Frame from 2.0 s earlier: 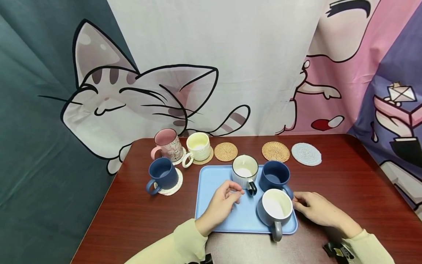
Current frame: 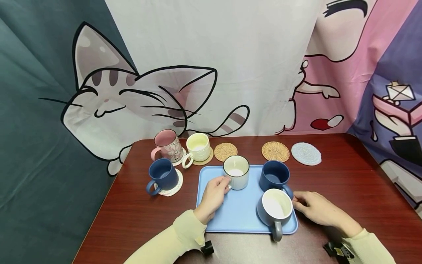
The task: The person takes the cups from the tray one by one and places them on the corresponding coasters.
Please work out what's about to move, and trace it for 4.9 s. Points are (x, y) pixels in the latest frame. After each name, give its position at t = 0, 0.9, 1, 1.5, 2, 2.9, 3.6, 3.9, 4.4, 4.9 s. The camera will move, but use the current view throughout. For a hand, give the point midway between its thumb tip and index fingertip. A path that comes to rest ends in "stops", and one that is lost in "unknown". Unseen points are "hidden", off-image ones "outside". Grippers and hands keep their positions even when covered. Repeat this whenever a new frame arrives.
white mug with black rim and handle: (236, 172) (231, 158) (230, 155) (228, 147) (226, 145) stops
left hand: (228, 184) (218, 169) (218, 166) (220, 159) (220, 156) (220, 154) (212, 165) (209, 176) (197, 187) (197, 192)

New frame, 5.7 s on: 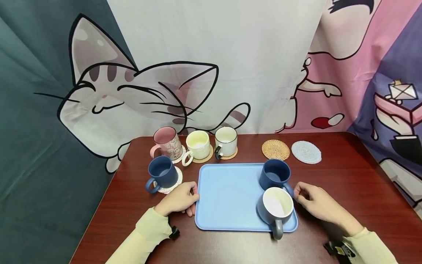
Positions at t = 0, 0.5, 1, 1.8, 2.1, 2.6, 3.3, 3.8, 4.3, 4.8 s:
dark blue mug: (275, 175) (275, 175) (275, 175) (274, 173) (274, 172) (274, 171) (280, 152) (279, 144) stops
right hand: (296, 197) (293, 189) (289, 192) (290, 188) (290, 184) (289, 182) (295, 163) (293, 153) (290, 150) (290, 151)

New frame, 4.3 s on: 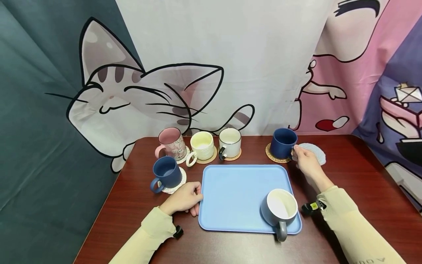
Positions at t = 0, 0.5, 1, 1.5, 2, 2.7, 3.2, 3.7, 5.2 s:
gray mug with white interior: (280, 208) (280, 208) (280, 208) (280, 208) (280, 208) (280, 208) (280, 208) (279, 208) (290, 193)
right hand: (294, 152) (294, 152) (294, 152) (295, 152) (302, 152) (304, 196) (292, 229) (277, 237) (308, 218)

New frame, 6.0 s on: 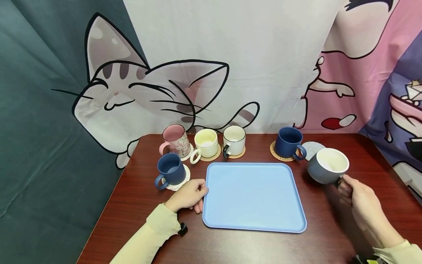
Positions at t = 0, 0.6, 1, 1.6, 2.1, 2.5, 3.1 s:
gray mug with white interior: (328, 166) (328, 149) (324, 146) stops
right hand: (347, 184) (346, 163) (341, 157) (338, 158) (335, 156) (334, 157) (338, 158)

